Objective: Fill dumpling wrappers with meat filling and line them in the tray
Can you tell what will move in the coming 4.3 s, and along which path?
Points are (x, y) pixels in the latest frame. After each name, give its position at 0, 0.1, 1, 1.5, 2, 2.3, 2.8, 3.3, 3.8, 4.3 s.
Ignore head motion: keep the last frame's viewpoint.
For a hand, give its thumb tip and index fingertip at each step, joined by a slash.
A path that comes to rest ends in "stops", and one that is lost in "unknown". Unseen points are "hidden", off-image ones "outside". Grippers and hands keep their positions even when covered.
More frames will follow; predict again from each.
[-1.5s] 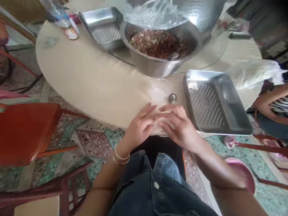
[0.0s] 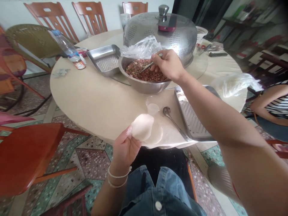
long metal spoon: (148, 66) (146, 65) (177, 111) (181, 124) (183, 134) (179, 129) (171, 117) (162, 71) (158, 77) (158, 77)
round dumpling wrapper: (142, 127) (141, 126) (149, 124) (150, 130) (145, 127) (150, 133) (150, 134) (149, 135) (139, 131) (138, 126)
left hand: (130, 125)/(136, 115) (129, 124)/(134, 114) (137, 115)/(147, 111) (139, 120)/(150, 115) (134, 121)/(147, 115) (142, 124)/(155, 121) (141, 126)/(153, 122) (138, 127)/(150, 121) (129, 127)/(136, 119) (127, 124)/(134, 114)
right hand: (152, 56)/(151, 65) (150, 53)/(149, 63) (203, 111)/(191, 109) unknown

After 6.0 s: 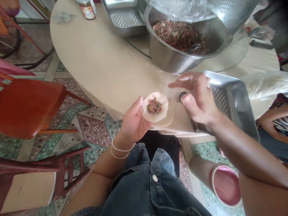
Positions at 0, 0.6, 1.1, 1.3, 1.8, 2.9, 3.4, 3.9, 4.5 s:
round dumpling wrapper: (155, 107) (158, 109) (156, 107) (153, 105) (157, 104) (173, 123) (169, 128) (173, 117) (184, 125)
left hand: (143, 96)/(160, 92) (141, 95)/(165, 89) (139, 94)/(165, 90) (134, 92)/(161, 91) (132, 92)/(161, 88) (158, 106)/(181, 106) (163, 114)/(187, 120) (161, 113)/(177, 102) (168, 114)/(190, 115)
right hand: (180, 97)/(174, 83) (163, 128)/(159, 99) (168, 136)/(164, 111) (168, 94)/(171, 85) (154, 147)/(155, 124) (183, 138)/(174, 140) (177, 125)/(180, 120) (183, 117)/(183, 114) (178, 123)/(186, 115)

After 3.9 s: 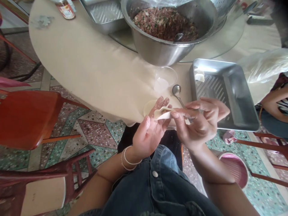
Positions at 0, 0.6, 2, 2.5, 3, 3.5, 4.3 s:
round dumpling wrapper: (163, 113) (174, 121) (168, 118) (165, 117) (163, 119) (160, 116) (163, 116)
left hand: (148, 111)/(165, 97) (156, 112)/(180, 110) (175, 129)/(174, 104) (170, 119)/(174, 115) (162, 117)/(165, 117) (158, 109)/(166, 108) (160, 117)/(162, 106)
right hand: (174, 113)/(173, 110) (169, 119)/(175, 110) (171, 120)/(166, 117) (163, 134)/(169, 106) (151, 154)/(168, 108) (151, 147)/(173, 107) (166, 123)/(167, 115)

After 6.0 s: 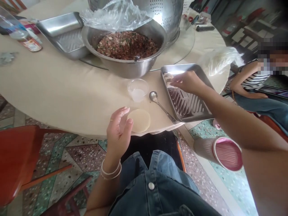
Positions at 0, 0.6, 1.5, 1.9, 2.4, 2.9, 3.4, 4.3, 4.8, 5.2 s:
long metal spoon: (137, 58) (137, 58) (137, 58) (137, 58) (137, 58) (137, 58) (137, 58) (137, 58) (122, 28) (114, 41)
round dumpling wrapper: (140, 120) (140, 120) (135, 125) (135, 125) (135, 125) (135, 125) (139, 127) (130, 122) (125, 122) (125, 122)
left hand: (131, 120)/(128, 109) (133, 118)/(133, 111) (131, 118)/(131, 114) (131, 119)/(131, 116) (130, 118)/(132, 115) (133, 116)/(133, 115) (140, 125)/(143, 117) (117, 116)/(131, 106) (116, 119)/(120, 110) (115, 119)/(118, 107)
right hand: (171, 84)/(170, 83) (143, 121)/(140, 111) (135, 117)/(131, 112) (135, 115)/(133, 114) (134, 113)/(133, 113) (135, 115)/(133, 113) (143, 122)/(141, 119) (139, 69)/(137, 49) (115, 9)/(131, 31) (113, 25)/(124, 42)

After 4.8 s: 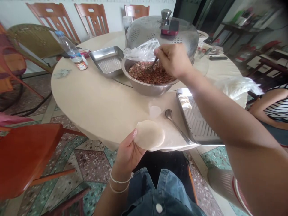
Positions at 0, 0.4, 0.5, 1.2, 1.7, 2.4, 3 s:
long metal spoon: (154, 63) (146, 71) (147, 70) (169, 61) (163, 135) (156, 67) (147, 66)
round dumpling wrapper: (148, 134) (149, 134) (149, 134) (146, 128) (144, 125) (145, 129) (142, 129)
left hand: (137, 129)/(142, 123) (136, 130)/(141, 119) (137, 130)/(142, 120) (133, 124)/(144, 119) (132, 120)/(142, 119) (131, 125)/(141, 115) (130, 126)/(138, 116)
right hand: (152, 53)/(160, 65) (148, 61)/(154, 72) (152, 57)/(152, 69) (192, 53)/(187, 56) (184, 158)/(177, 162) (163, 59)/(162, 69) (160, 51)/(157, 59)

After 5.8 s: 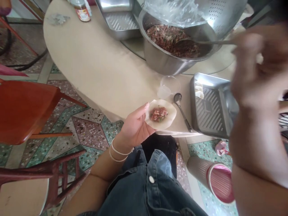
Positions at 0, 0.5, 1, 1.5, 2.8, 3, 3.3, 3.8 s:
long metal spoon: (193, 86) (195, 55) stops
round dumpling wrapper: (160, 115) (149, 114) (148, 107) (152, 107) (152, 111) (150, 110) (151, 110) (156, 112)
left hand: (149, 104)/(163, 103) (140, 105)/(151, 103) (139, 100)/(147, 96) (142, 99)/(156, 94) (138, 99)/(157, 96) (136, 99)/(154, 96) (137, 98)/(154, 96) (142, 98)/(162, 97)

